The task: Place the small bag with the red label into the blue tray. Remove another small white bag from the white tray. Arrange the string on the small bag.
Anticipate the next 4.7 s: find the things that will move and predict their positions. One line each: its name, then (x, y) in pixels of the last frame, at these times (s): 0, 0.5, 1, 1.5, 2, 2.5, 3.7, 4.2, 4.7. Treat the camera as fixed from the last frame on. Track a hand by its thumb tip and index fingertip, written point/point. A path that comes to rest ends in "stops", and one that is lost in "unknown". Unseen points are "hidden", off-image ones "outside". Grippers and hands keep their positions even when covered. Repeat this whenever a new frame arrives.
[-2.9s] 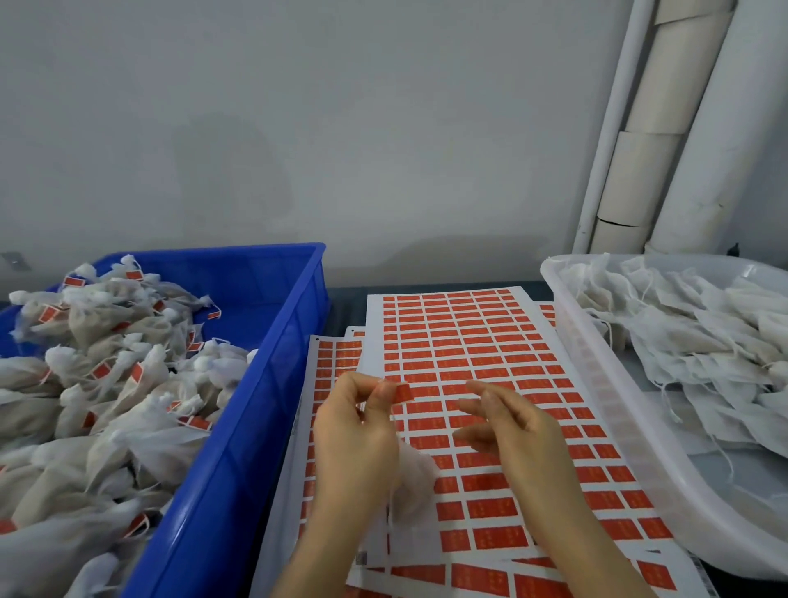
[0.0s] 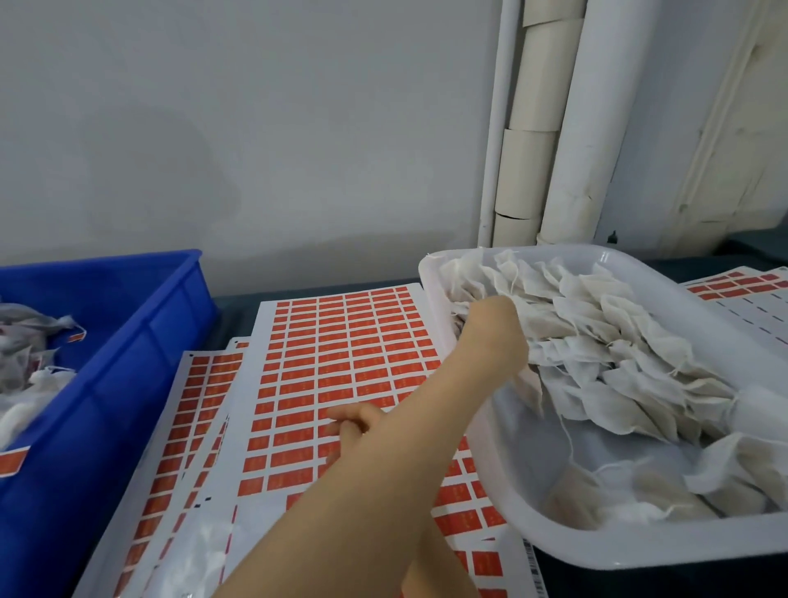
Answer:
small white drawstring bag: hidden hidden hidden (249, 460) (277, 471) (260, 470) (264, 472) (265, 474) (266, 480)

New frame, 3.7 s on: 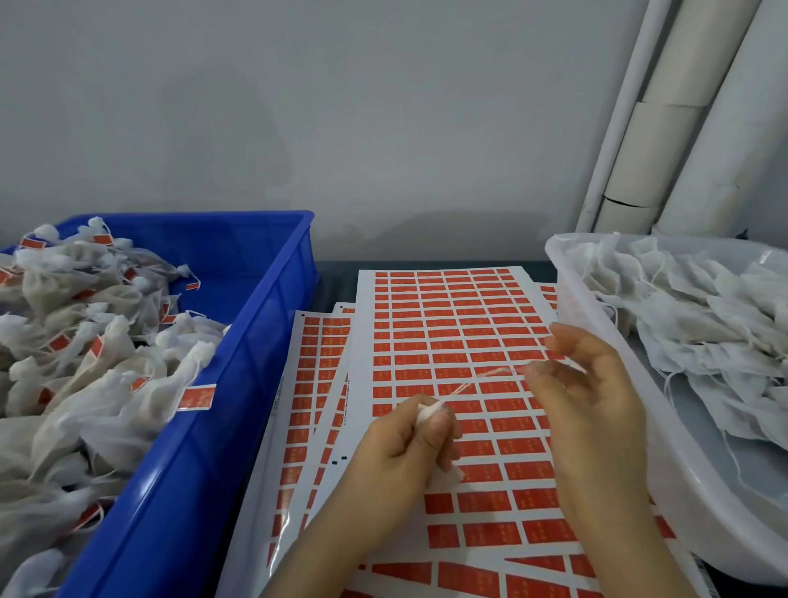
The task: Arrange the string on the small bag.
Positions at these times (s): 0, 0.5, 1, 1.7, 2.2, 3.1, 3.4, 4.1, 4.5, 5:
small white drawstring bag: (438, 444) (433, 445) (423, 451) (431, 482) (430, 444) (415, 478) (414, 463) (408, 440) (410, 437) (410, 427)
left hand: (444, 407)/(463, 446) (445, 412)/(470, 413) (457, 420)/(457, 423) (459, 415)/(454, 451) (432, 392)/(445, 437) (428, 444)/(424, 465) (419, 417)/(417, 429) (389, 411)/(400, 435) (414, 394)/(418, 388) (410, 387)/(427, 377)
right hand: (526, 348)/(549, 322) (428, 419)/(423, 395) (453, 430)/(442, 419) (454, 411)/(453, 412) (424, 417)/(434, 425) (408, 460)/(425, 471) (410, 450)/(423, 461) (412, 454)/(415, 451) (402, 452)/(413, 455) (423, 410)/(423, 404)

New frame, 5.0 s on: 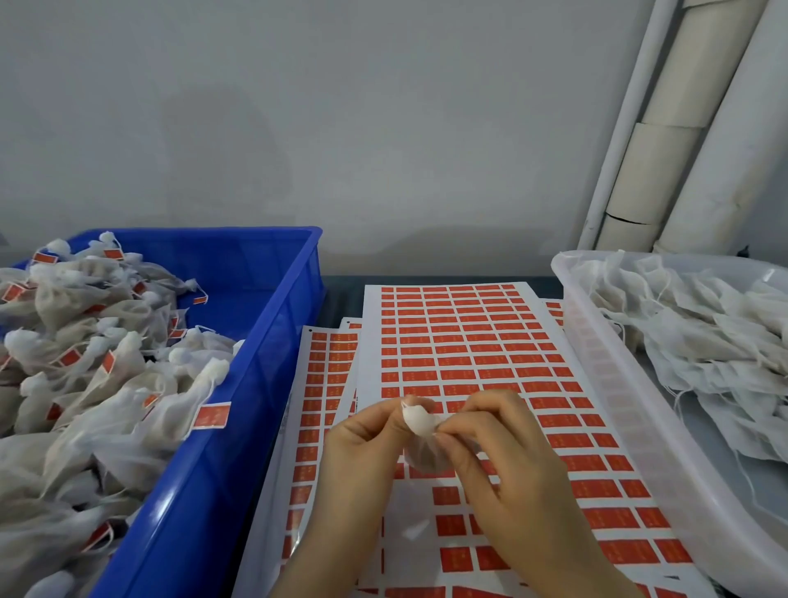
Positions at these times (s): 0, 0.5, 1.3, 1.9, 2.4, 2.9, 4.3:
small white drawstring bag: (425, 446) (445, 489) (439, 468) (424, 475) (429, 492) (462, 475) (472, 479)
left hand: (424, 407)/(441, 396) (447, 431)/(461, 442) (430, 414)/(453, 427) (435, 405)/(445, 411) (427, 417)/(446, 413) (464, 440)/(471, 409) (454, 472)/(467, 450)
right hand: (438, 430)/(437, 424) (454, 451)/(453, 434) (452, 425)/(439, 413) (423, 437)/(431, 406) (445, 435)/(429, 422) (479, 406)/(459, 408) (469, 410)/(464, 415)

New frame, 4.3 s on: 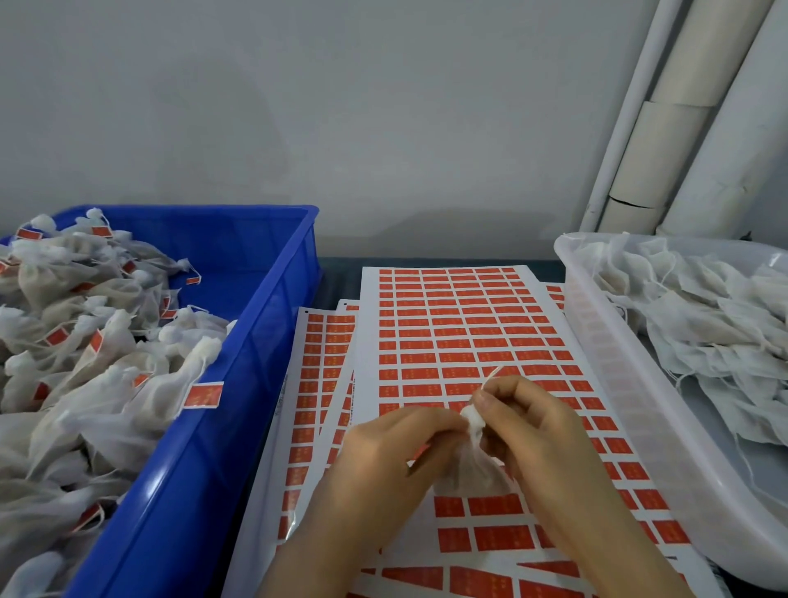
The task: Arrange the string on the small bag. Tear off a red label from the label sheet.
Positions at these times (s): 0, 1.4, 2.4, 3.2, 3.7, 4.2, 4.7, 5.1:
small white drawstring bag: (472, 461) (450, 487) (474, 514) (358, 481) (327, 500) (342, 505) (357, 518) (365, 519)
red label: hidden hidden hidden (417, 452) (417, 452) (434, 405) (439, 408) (439, 412)
left hand: (453, 454)/(467, 432) (475, 415)/(478, 421) (485, 460)/(499, 451) (351, 385)/(363, 371) (327, 404)/(342, 411) (391, 402)/(391, 402) (411, 411)/(419, 401) (422, 407)/(425, 406)
right hand: (470, 391)/(464, 396) (483, 389)/(476, 403) (502, 380)/(485, 374) (382, 469)/(423, 377) (380, 493)/(422, 373) (409, 448)/(454, 344) (424, 441)/(438, 408) (424, 445)/(432, 427)

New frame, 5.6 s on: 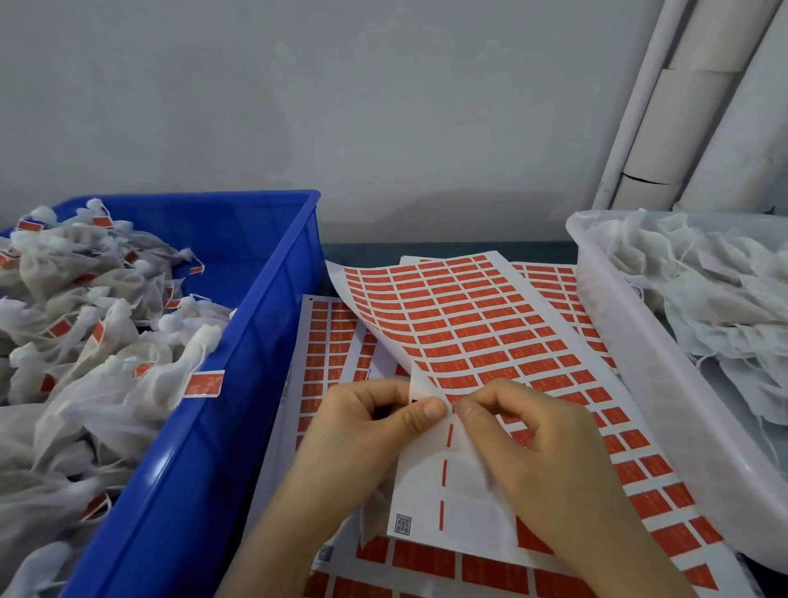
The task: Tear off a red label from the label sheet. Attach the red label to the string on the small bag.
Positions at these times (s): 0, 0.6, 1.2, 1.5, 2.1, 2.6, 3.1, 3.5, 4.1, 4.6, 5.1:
small white drawstring bag: (374, 512) (358, 500) (333, 426) (354, 452) (437, 476) (441, 481) (443, 485) (445, 483) (443, 475) (449, 490) (449, 480)
sheet of red labels: (490, 356) (485, 363) (471, 356) stops
red label: (458, 402) (528, 368) (550, 331) (536, 345) (461, 390) (458, 389) (465, 390) (468, 381) (456, 377) (467, 392) (473, 395)
left hand: (439, 405)/(444, 396) (411, 402)/(411, 401) (311, 327)/(298, 295) (320, 329)/(342, 316) (438, 375)/(458, 361) (452, 385)/(467, 364) (452, 387)/(472, 370) (452, 374)/(488, 358) (456, 388)/(466, 351) (483, 398)/(463, 346) (471, 401)/(478, 399)
right hand: (449, 404)/(462, 432) (555, 340)/(540, 375) (540, 338)/(559, 327) (550, 335)/(541, 318) (496, 399)/(475, 358) (476, 393)/(469, 376) (475, 393)/(471, 376) (483, 383)/(483, 372) (511, 370)/(498, 334) (488, 379)/(471, 378) (484, 381)/(478, 385)

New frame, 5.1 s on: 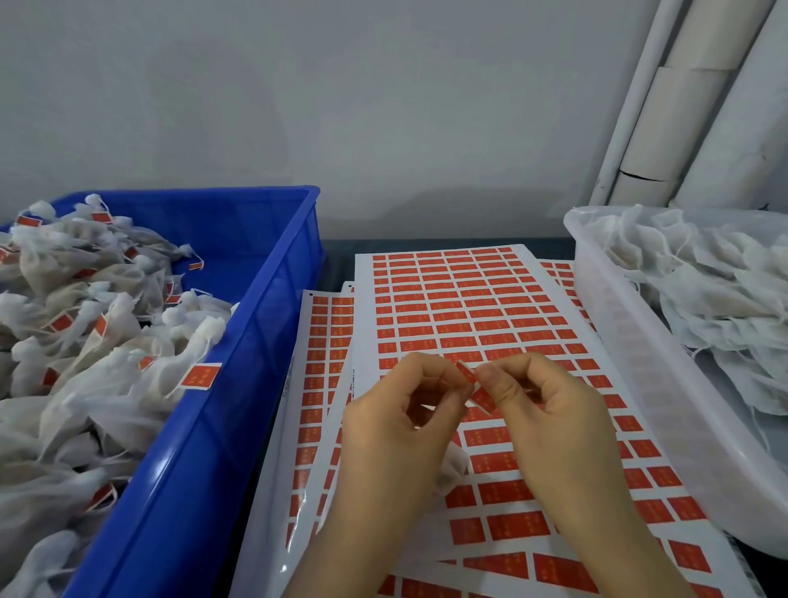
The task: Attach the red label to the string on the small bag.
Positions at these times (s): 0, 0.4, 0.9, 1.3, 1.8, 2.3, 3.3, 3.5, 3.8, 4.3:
small white drawstring bag: (451, 467) (445, 460) (442, 458) (440, 457) (441, 462) (442, 464) (441, 461) (437, 466) (423, 455) (415, 416)
red label: (474, 385) (472, 376) (466, 377) (462, 378) (466, 376) (462, 373) (466, 379) (471, 378) (420, 355) (405, 282)
left hand: (472, 391)/(480, 389) (477, 389)/(471, 353) (470, 390)/(473, 352) (453, 376)/(464, 360) (461, 380)/(469, 371) (460, 371)/(475, 372) (439, 355)/(468, 378) (426, 350)/(470, 369) (421, 344)/(423, 345) (392, 265)/(405, 279)
right hand: (485, 371)/(479, 375) (493, 364)/(475, 374) (477, 371)/(491, 357) (463, 371)/(479, 352) (462, 374)/(494, 347) (463, 372)/(496, 341) (483, 370)/(472, 366) (486, 370)/(476, 370) (521, 352)/(479, 330) (408, 419)/(423, 401)

